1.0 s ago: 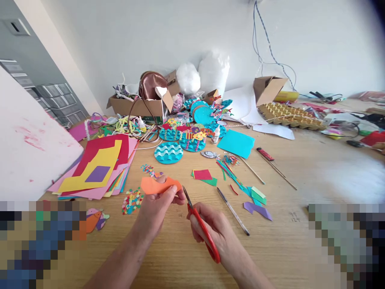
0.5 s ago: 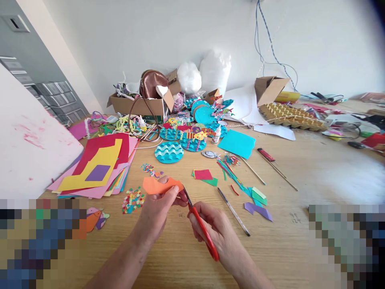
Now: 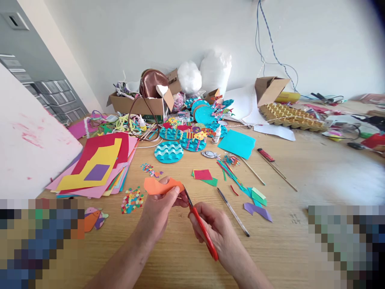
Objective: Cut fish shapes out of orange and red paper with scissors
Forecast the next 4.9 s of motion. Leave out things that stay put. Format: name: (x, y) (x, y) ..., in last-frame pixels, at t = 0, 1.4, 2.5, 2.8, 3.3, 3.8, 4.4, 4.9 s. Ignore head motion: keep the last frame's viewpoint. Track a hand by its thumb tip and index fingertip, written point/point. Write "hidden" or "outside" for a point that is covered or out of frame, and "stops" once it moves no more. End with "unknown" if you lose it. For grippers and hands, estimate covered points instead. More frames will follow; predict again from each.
red-handled scissors: (200, 224) (199, 215) (190, 228) stops
orange paper piece: (162, 186) (160, 195) (160, 197) (161, 197) (162, 198) (162, 199) (163, 200) (158, 200)
left hand: (181, 187)/(183, 188) (176, 194)/(176, 198) (171, 194)/(171, 193) (173, 196)/(174, 198) (174, 196)/(174, 198) (174, 196)/(174, 199) (175, 199)/(175, 201) (171, 197)/(167, 199)
right hand: (190, 214)/(197, 228) (185, 214)/(192, 216) (181, 218)/(184, 227) (181, 216)/(189, 231) (180, 215)/(187, 230) (180, 216)/(188, 231) (182, 217)/(189, 233) (182, 218)/(188, 233)

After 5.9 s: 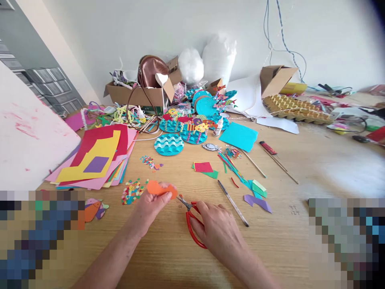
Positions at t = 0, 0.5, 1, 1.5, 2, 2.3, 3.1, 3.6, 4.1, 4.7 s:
red-handled scissors: (194, 218) (198, 224) (203, 236) stops
orange paper piece: (161, 189) (165, 190) (162, 187) (156, 189) (139, 187) (132, 189) (134, 194) (149, 194) (176, 207) (257, 194)
tiny orange paper snippet: (180, 197) (180, 197) (180, 197) (175, 191) (172, 187) (170, 186) (157, 166) stops
left hand: (172, 194)/(172, 189) (176, 195)/(177, 193) (174, 193)/(174, 198) (170, 193)/(168, 194) (153, 189)/(154, 190) (148, 192)/(149, 194) (149, 195)/(148, 197) (165, 200)/(163, 203) (176, 203)/(174, 214) (170, 201)/(171, 204)
right hand: (196, 214)/(197, 218) (199, 220)/(201, 221) (207, 234)/(208, 234) (185, 205)/(183, 207) (184, 202)/(181, 205) (171, 188)/(172, 184) (157, 164)/(158, 160) (166, 197)/(164, 199) (193, 211)/(190, 214) (270, 205)/(259, 203)

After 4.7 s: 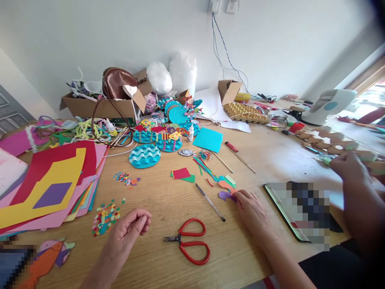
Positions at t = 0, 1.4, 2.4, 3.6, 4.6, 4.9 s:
red-handled scissors: (189, 240) (189, 240) hidden (170, 201) (175, 222) (175, 223)
red paper piece: (181, 173) (181, 174) (158, 207) (158, 212) (149, 213) (150, 215)
left hand: (150, 218)/(152, 221) (164, 216)/(170, 217) (158, 208)/(159, 205) (159, 209)/(161, 206) (154, 204)/(155, 202) (156, 207)/(157, 205)
right hand: (238, 197)/(231, 197) (182, 171)/(182, 167) unknown

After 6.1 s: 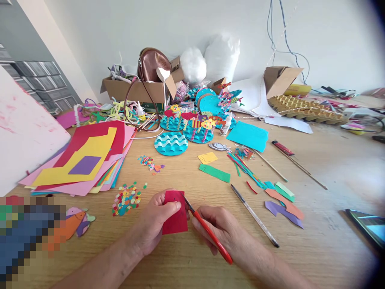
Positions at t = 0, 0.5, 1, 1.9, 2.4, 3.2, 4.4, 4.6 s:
red-handled scissors: (208, 230) (206, 229) (207, 229) (205, 228) (217, 217) (221, 199) (205, 230) (205, 230)
red paper piece: (174, 213) (174, 213) (173, 213) (173, 214) (174, 205) (191, 198) (165, 193) (166, 194)
left hand: (186, 204)/(186, 202) (185, 204)/(186, 204) (185, 205)/(186, 203) (185, 204)/(185, 204) (185, 200)/(181, 199) (198, 217)/(197, 212) (180, 193)/(182, 198) (181, 195)/(183, 197)
right hand: (190, 216)/(206, 237) (189, 217)/(204, 238) (189, 216)/(205, 237) (190, 218)/(205, 236) (196, 205)/(206, 222) (208, 197)/(210, 191) (189, 216)/(201, 237) (188, 216)/(200, 238)

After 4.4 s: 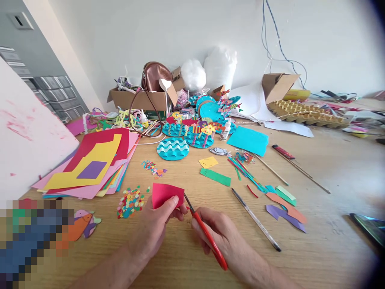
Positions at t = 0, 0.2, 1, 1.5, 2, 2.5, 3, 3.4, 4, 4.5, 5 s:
red-handled scissors: (206, 231) (206, 231) (205, 234) (203, 231) (203, 230) (214, 218) (210, 209) (207, 214) (205, 232) stops
red paper piece: (167, 196) (168, 196) (170, 197) (169, 197) (171, 198) (160, 187) (187, 215) (188, 213) (172, 204) (175, 207) (176, 207)
left hand: (181, 196)/(183, 200) (182, 197)/(184, 199) (183, 199)/(186, 205) (182, 199)/(185, 203) (185, 203)/(186, 207) (174, 191)/(171, 197) (199, 222)/(191, 224) (196, 210)/(198, 212) (179, 197)/(180, 200) (183, 201)/(186, 203) (183, 201)/(188, 205)
right hand: (190, 218)/(202, 239) (189, 218)/(201, 239) (186, 219)/(196, 238) (187, 219)/(195, 237) (188, 216)/(192, 237) (198, 203)/(203, 224) (194, 216)/(202, 205) (190, 225)/(199, 213) (189, 218)/(201, 238) stops

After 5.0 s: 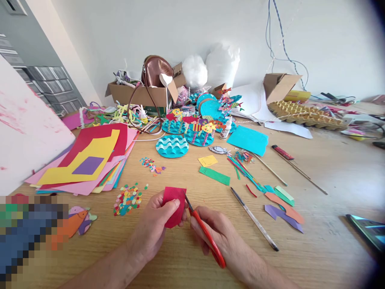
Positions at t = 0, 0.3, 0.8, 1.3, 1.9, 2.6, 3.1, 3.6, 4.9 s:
red-handled scissors: (205, 231) (204, 230) (205, 228) (215, 205) (216, 202) (204, 229) (204, 232) stops
red paper piece: (174, 206) (174, 205) (173, 205) (183, 209) (189, 201) (166, 196) (168, 198) (169, 199) (164, 203)
left hand: (182, 200)/(187, 204) (182, 200)/(186, 206) (182, 199)/(182, 205) (193, 207)/(187, 211) (193, 207)/(190, 208) (180, 195)/(179, 199) (180, 197)/(182, 201) (181, 197)/(183, 203) (174, 208)/(170, 211)
right hand: (188, 215)/(199, 237) (188, 216)/(196, 237) (188, 212)/(196, 236) (197, 208)/(206, 206) (201, 204)/(207, 199) (190, 218)/(199, 235) (188, 219)/(198, 237) (187, 218)/(196, 236) (201, 224)/(209, 240)

